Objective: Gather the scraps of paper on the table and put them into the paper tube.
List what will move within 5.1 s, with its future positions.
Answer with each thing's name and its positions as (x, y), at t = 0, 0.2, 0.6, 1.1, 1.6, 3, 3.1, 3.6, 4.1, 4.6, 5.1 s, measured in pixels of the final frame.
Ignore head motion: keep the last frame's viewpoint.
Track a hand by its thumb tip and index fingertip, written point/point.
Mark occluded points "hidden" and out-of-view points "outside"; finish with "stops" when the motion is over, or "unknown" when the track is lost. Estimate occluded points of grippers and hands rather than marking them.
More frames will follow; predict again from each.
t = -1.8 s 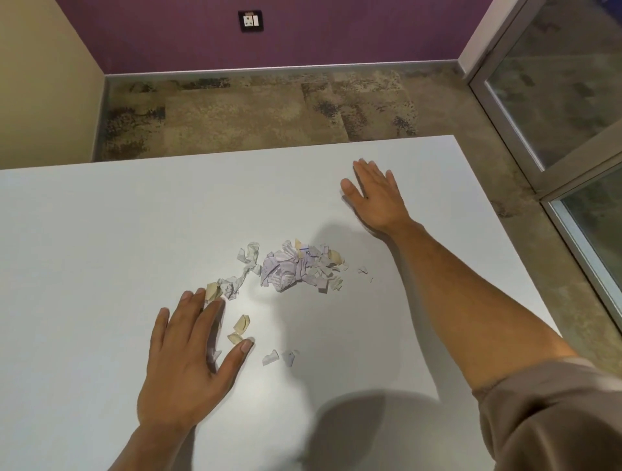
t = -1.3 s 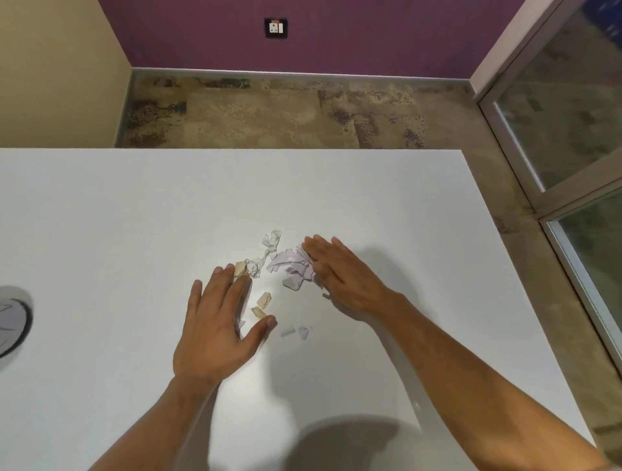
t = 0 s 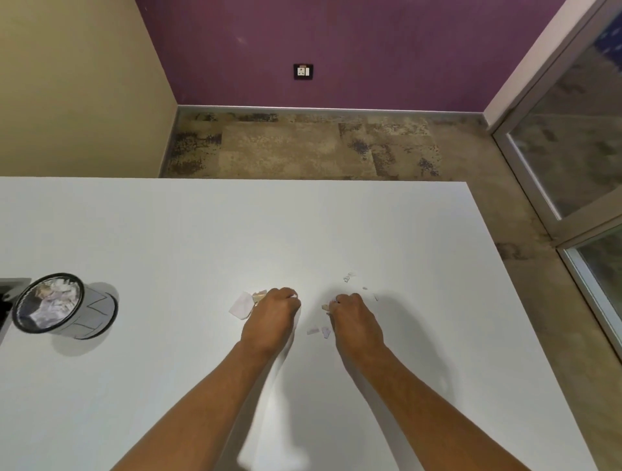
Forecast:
bunch of white paper scraps: hidden hidden (230, 317) (37, 312) (60, 301) (6, 313) (6, 313) (6, 313) hidden hidden hidden
bunch of lilac-white paper scraps: (328, 309) (330, 312) (325, 318) (181, 331) (127, 338) (107, 344) (94, 338) (57, 306) (16, 312) (25, 310) (32, 309)
left hand: (282, 313)/(286, 321) (279, 313)/(294, 311) (234, 303)/(228, 291) (40, 295)/(21, 285) (38, 299)/(66, 291) (7, 289)/(31, 282) outside (117, 422)/(116, 384) (121, 420)/(107, 376) (122, 421)/(109, 376) (126, 422)/(114, 378)
right hand: (328, 321)/(331, 312) (337, 316)/(338, 331) (320, 315)/(318, 313) (170, 332)/(166, 326) (115, 338)/(110, 331) (92, 344)/(94, 337) (82, 337)/(81, 330) (39, 302)/(46, 295) (39, 312)/(21, 322) (39, 299)/(30, 295) (46, 313)/(47, 309)

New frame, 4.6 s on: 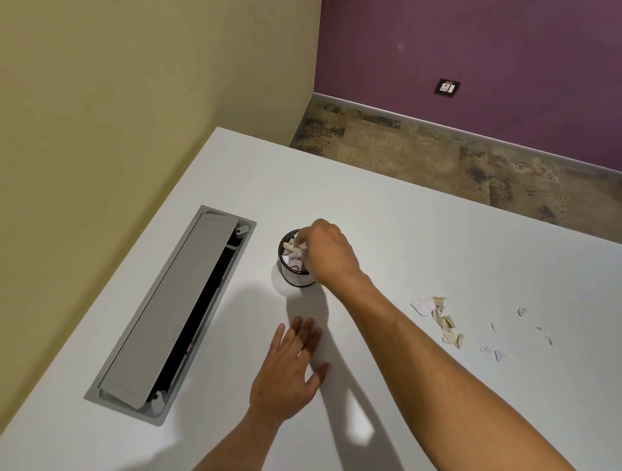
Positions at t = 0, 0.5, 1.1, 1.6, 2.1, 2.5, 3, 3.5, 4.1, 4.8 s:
bunch of tan and white paper scraps: (441, 320) (441, 320) (441, 320) (441, 320) (455, 325) (458, 342) (462, 365) (455, 361) (460, 376) (451, 373)
left hand: (326, 365)/(316, 324) (326, 366)/(316, 327) (325, 364)/(318, 332) (446, 367)/(414, 306) (489, 371)/(451, 294) (493, 368)/(483, 311) (476, 357)/(468, 314) (497, 318)/(499, 297) (475, 401)/(473, 353) (475, 380)/(472, 388)
right hand: (312, 249)/(300, 242) (302, 259)/(296, 256) (394, 296)/(379, 278) (535, 376)/(554, 362) (522, 329)/(549, 314) (495, 350)/(500, 318) (526, 353)/(518, 333) (489, 313)/(488, 289) (491, 387)/(493, 357) (484, 388)/(476, 389)

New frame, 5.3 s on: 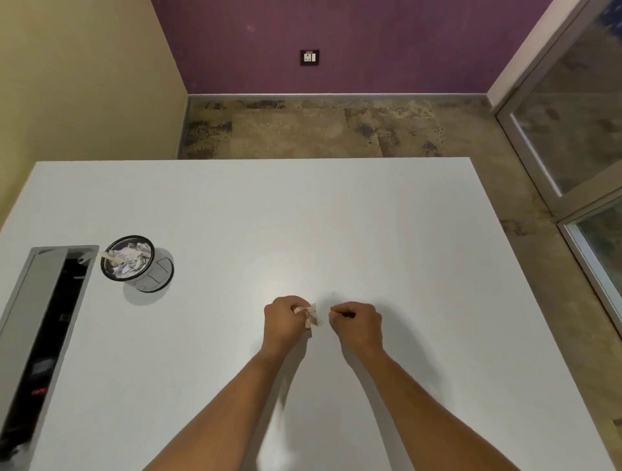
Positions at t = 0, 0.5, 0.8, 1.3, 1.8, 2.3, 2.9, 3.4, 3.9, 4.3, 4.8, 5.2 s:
bunch of tan and white paper scraps: (307, 315) (228, 308) (144, 294) (132, 254) (146, 256) (158, 257) (131, 258) stops
tiny white paper scraps: hidden (344, 305) (344, 305) (344, 305) (344, 305) (344, 305) (344, 305) (345, 307) (338, 308) (333, 310) (326, 312) hidden
left hand: (300, 316)/(313, 315) (219, 307)/(218, 298) (126, 296)/(116, 291) (101, 254)/(101, 245) (117, 265)/(125, 266) (116, 253)/(128, 251) (141, 267)/(156, 249) (259, 341)/(258, 317) (257, 341)/(254, 315) (257, 342)/(255, 316) (258, 343)/(256, 317) (260, 339)/(262, 318)
right hand: (333, 316)/(328, 315) (262, 315)/(264, 305) (181, 302)/(183, 293) (124, 247)/(120, 242) (143, 251)/(139, 257) (143, 252)/(131, 257) (233, 266)/(219, 262) (335, 314)/(345, 303) (318, 311)/(324, 303) (317, 322)/(307, 315) (331, 319)/(323, 310) (359, 341)/(355, 326)

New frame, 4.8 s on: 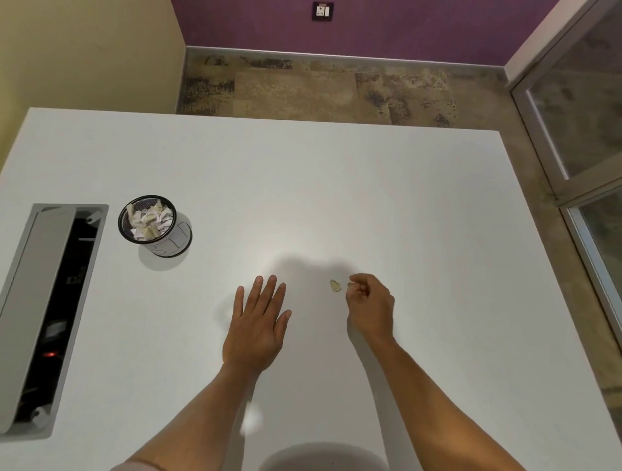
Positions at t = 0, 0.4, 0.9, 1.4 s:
left hand: (283, 312)/(280, 286) (286, 308)/(287, 288) (323, 290)/(332, 293) (296, 309)/(302, 310)
right hand: (359, 291)/(351, 281) (387, 313)/(384, 298) (385, 317)/(387, 306) (357, 314)/(360, 307)

